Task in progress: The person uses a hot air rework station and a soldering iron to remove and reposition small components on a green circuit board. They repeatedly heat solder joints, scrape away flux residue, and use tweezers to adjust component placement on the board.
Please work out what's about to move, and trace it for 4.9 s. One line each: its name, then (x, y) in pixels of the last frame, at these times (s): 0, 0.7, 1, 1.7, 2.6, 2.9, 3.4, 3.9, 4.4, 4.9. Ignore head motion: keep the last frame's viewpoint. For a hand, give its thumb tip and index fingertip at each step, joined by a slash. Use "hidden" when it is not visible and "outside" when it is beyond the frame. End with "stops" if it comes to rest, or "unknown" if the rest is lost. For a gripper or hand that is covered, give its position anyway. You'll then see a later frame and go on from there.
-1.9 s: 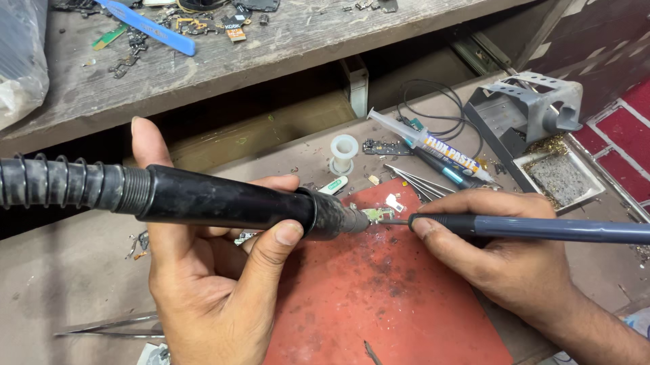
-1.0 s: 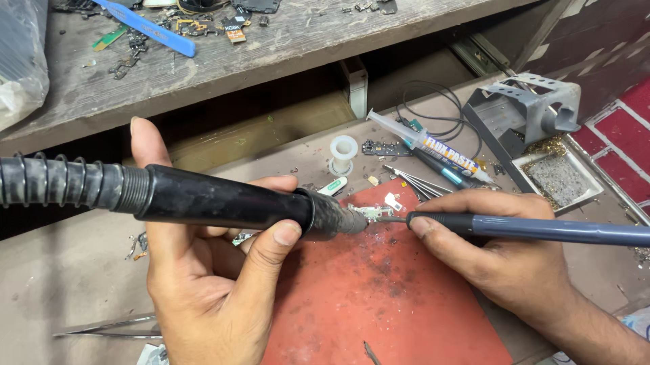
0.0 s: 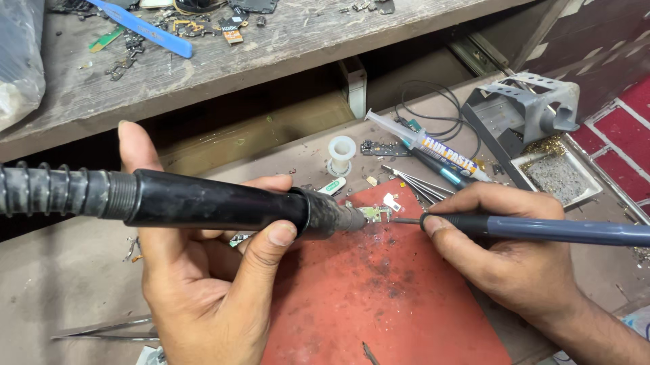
left hand: (293, 212)/(129, 129) (294, 220)/(138, 141) (292, 217)/(136, 136) (295, 215)/(138, 131) (294, 217)/(134, 132) (292, 221)/(137, 141) (291, 220)/(136, 142) (290, 221)/(136, 143) (287, 222)/(134, 150) (289, 213)/(125, 133)

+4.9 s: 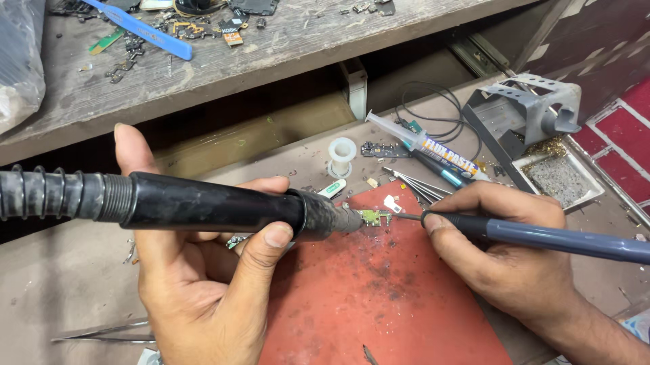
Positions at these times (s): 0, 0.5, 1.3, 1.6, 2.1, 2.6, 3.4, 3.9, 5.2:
black hot air gun: (225, 208) (219, 206) (215, 202) (239, 200) (250, 199) (252, 200) (261, 200) (260, 200) (245, 202)
blue-grey soldering iron: (527, 234) (497, 241) (535, 234) (532, 228) (529, 233) (528, 234) (530, 234) (531, 236) (533, 243)
left hand: (288, 214)/(124, 133) (287, 211)/(110, 130) (278, 215)/(109, 142) (303, 208)/(133, 127) (309, 213)/(152, 134) (309, 216)/(157, 136) (317, 215)/(164, 134) (314, 216)/(163, 137) (301, 216)/(147, 145)
right hand: (437, 222)/(436, 217) (408, 227)/(410, 205) (440, 219)/(441, 207) (438, 220)/(438, 216) (436, 226)/(436, 217) stops

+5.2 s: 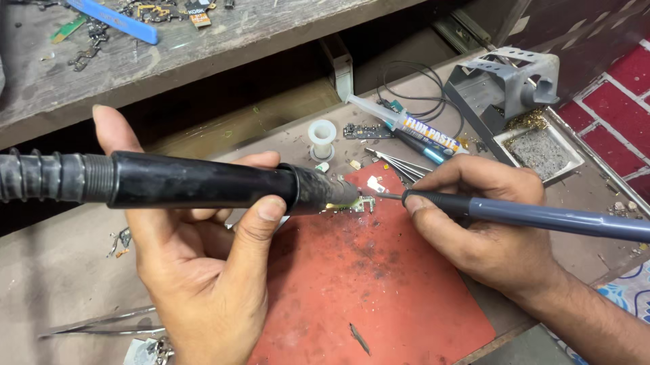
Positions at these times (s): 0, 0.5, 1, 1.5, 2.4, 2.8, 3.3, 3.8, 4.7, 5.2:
black hot air gun: (216, 185) (217, 185) (228, 186) (232, 185) (208, 184) (212, 185) (220, 187) (220, 186) (219, 186) (225, 187)
left hand: (275, 196)/(107, 129) (278, 191)/(105, 121) (286, 195)/(120, 124) (289, 198)/(129, 125) (269, 190)/(95, 123) (272, 192)/(100, 126) (279, 198)/(112, 129) (278, 196)/(108, 127) (279, 195)/(110, 125) (284, 196)/(119, 124)

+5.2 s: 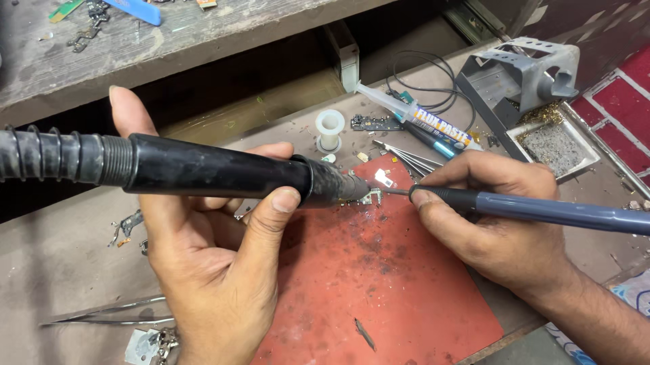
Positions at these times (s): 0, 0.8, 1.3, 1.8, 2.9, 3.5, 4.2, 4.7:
black hot air gun: (231, 173) (244, 175) (224, 171) (243, 174) (243, 174) (224, 173) (229, 172) (239, 175)
left hand: (291, 183)/(122, 106) (303, 186)/(138, 102) (284, 182)/(111, 107) (304, 187)/(139, 102) (303, 185)/(135, 101) (287, 184)/(115, 105) (290, 184)/(126, 106) (295, 187)/(140, 109)

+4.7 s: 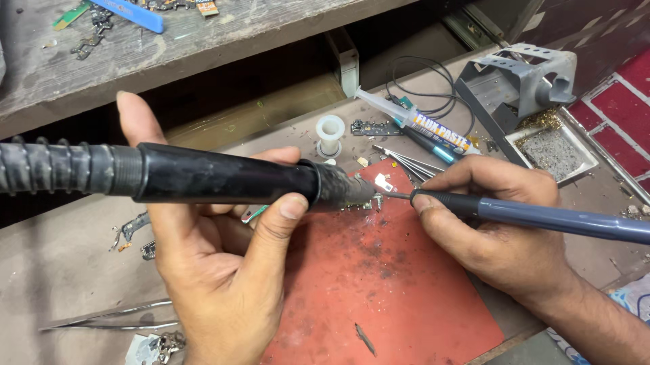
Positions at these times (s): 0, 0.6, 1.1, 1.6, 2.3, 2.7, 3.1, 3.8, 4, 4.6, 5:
black hot air gun: (240, 180) (229, 178) (225, 178) (228, 178) (223, 178) (216, 179) (227, 180) (216, 179) (221, 179) (219, 183) (213, 179)
blue-grey soldering iron: (520, 215) (521, 215) (520, 215) (522, 214) (521, 214) (522, 211) (525, 203) (547, 168) (538, 170) (536, 181) (533, 177)
left hand: (295, 193)/(142, 116) (292, 183)/(116, 103) (287, 183)/(113, 106) (290, 193)/(121, 121) (282, 191)/(115, 116) (278, 187)/(110, 119) (286, 189)/(118, 117) (274, 190)/(102, 121) (280, 193)/(113, 125) (284, 188)/(111, 122) (275, 184)/(120, 120)
right hand: (426, 202)/(427, 195) (425, 201)/(428, 196) (426, 201)/(430, 196) (426, 202)/(430, 197) (428, 203)/(429, 198) (428, 200)/(429, 193) (428, 195)/(438, 190) (449, 175)/(452, 174) (439, 179)/(444, 179) (435, 180)/(433, 176) (432, 178)/(431, 174)

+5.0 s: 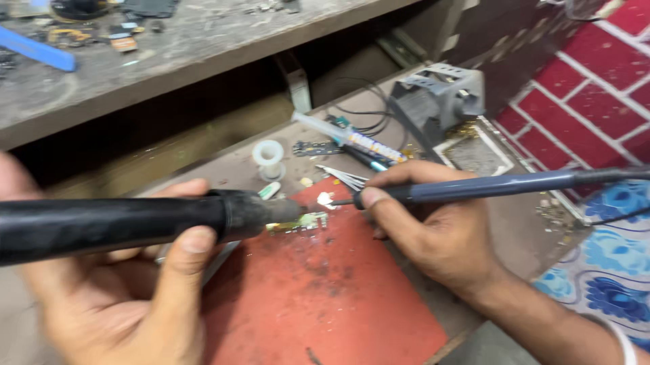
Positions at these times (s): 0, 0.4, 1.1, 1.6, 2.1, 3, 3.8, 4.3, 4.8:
black hot air gun: (132, 223) (153, 224) (163, 229) (144, 234) (128, 232) (131, 231) (146, 231) (147, 231) (138, 228)
blue-grey soldering iron: (457, 189) (461, 192) (459, 197) (455, 198) (449, 199) stops
left hand: (202, 221)/(17, 171) (201, 219)/(138, 200) (202, 224)/(153, 198) (193, 238)/(110, 210) (200, 234)/(44, 196) (213, 234)/(62, 178) (221, 233)/(14, 181) (222, 228)/(13, 178) (215, 228)/(8, 176)
right hand: (369, 196)/(369, 192) (374, 199)/(370, 193) (374, 200)/(369, 196) (369, 206)/(370, 206) stops

